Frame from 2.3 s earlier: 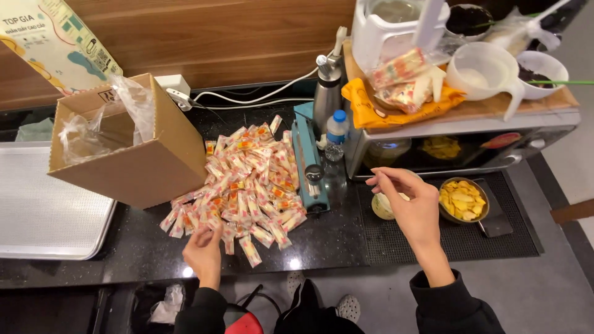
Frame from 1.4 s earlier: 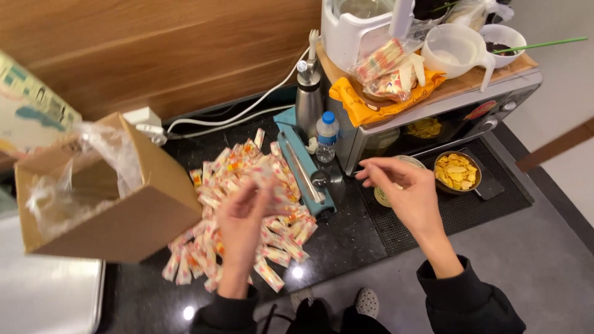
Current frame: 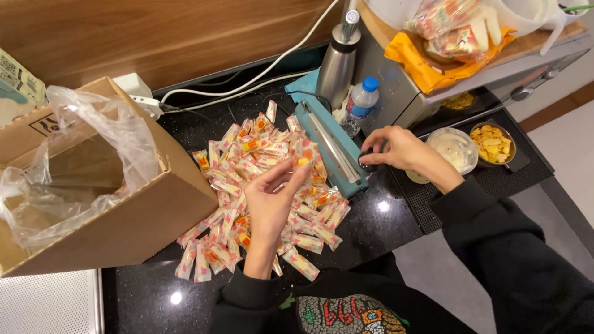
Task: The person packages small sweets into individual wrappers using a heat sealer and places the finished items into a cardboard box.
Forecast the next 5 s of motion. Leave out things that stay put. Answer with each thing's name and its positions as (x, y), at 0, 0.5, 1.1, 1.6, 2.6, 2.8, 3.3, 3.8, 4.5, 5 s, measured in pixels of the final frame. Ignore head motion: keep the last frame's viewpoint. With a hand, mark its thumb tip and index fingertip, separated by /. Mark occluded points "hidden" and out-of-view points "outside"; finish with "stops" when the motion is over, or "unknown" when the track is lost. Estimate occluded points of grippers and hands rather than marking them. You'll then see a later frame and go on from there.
teal heat sealer: (332, 148) (330, 149) (333, 147) (333, 147) (337, 125) (337, 125) (337, 125) (337, 125) (337, 125) (328, 132)
wrapped orange sweet: (303, 157) (280, 155) (279, 157) (299, 159) (341, 144) (338, 135) (337, 146) (336, 151) (325, 150) (317, 143)
left hand: (311, 170)/(293, 156) (287, 163)/(270, 149) (282, 171)/(268, 156) (302, 172)/(288, 161) (352, 133)/(345, 127) (343, 131)/(340, 127) (343, 136)/(340, 129) (341, 139)/(344, 135) (332, 142)/(330, 139) (317, 143)/(315, 144)
right hand: (363, 160)/(364, 149) (363, 176)/(367, 164) (367, 173)/(371, 163) (371, 157)/(374, 149) (347, 126)/(345, 123) (354, 113)/(350, 113) (341, 125)/(335, 125) (335, 131)/(332, 133) (327, 132)/(325, 134) (341, 156)/(340, 131)

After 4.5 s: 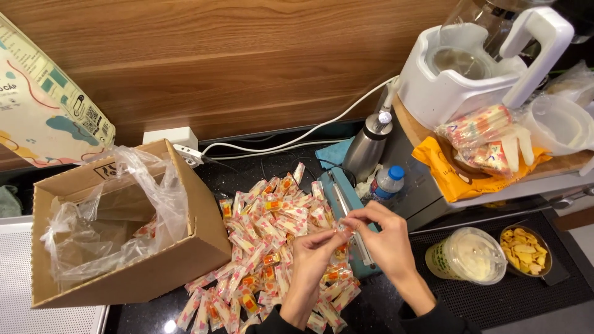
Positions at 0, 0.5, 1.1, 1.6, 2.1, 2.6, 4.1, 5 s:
wrapped orange sweet: (342, 238) (336, 220) (335, 218) (335, 219) (339, 218) (339, 218) (295, 219) hidden
left hand: (348, 232)/(348, 227) (335, 222)/(334, 220) (348, 213)/(343, 222) (348, 213)/(330, 199) (339, 206)/(330, 199) (340, 217)/(331, 203) (293, 233)/(277, 194) (168, 300)/(175, 282)
right hand: (345, 220)/(344, 221) (358, 239)/(360, 213) (365, 246)/(360, 221) (362, 248)/(358, 224) (357, 249)/(356, 226) (362, 244)/(357, 225) (317, 208)/(318, 201) (180, 190)/(174, 180)

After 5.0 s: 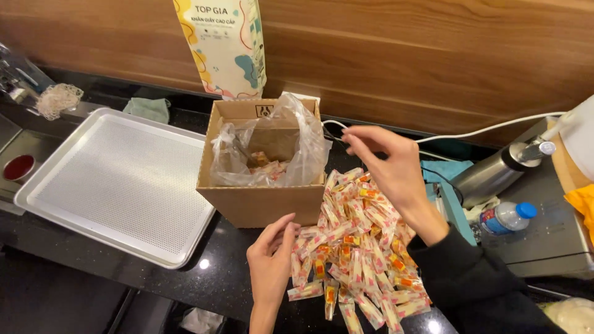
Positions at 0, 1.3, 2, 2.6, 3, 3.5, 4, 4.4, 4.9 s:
wrapped orange sweet: hidden (442, 259) (470, 281) (462, 249) (471, 255) (460, 252) (443, 240) (433, 241) (440, 237)
left hand: (292, 227)/(297, 217) (447, 251)/(450, 248) (477, 263)/(476, 264) (452, 247)/(454, 255) (481, 276)/(479, 271) (471, 273)/(469, 283) (457, 254)/(458, 259) (452, 251)/(451, 247) (451, 238)/(450, 241)
right hand: (350, 141)/(344, 131) (450, 250)/(444, 246) (480, 256)/(472, 254) (473, 262)/(461, 256) (494, 252)/(480, 244) (474, 240)/(463, 245) (451, 265)/(442, 257) (457, 253)/(452, 252) (486, 241)/(478, 237)

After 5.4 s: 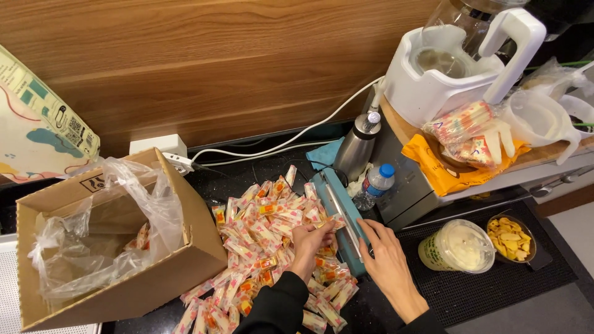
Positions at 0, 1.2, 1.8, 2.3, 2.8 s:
teal heat sealer: (344, 219) (340, 217) (337, 222) (338, 230) (342, 263)
left hand: (335, 221)/(332, 229) (343, 215)/(341, 224) (325, 207)/(324, 222) (335, 221)/(329, 225) (318, 227)/(320, 221)
right hand: (360, 241)/(358, 219) (357, 248)/(354, 225) (350, 273)/(350, 225) (353, 281)/(351, 226) (351, 234)/(353, 207)

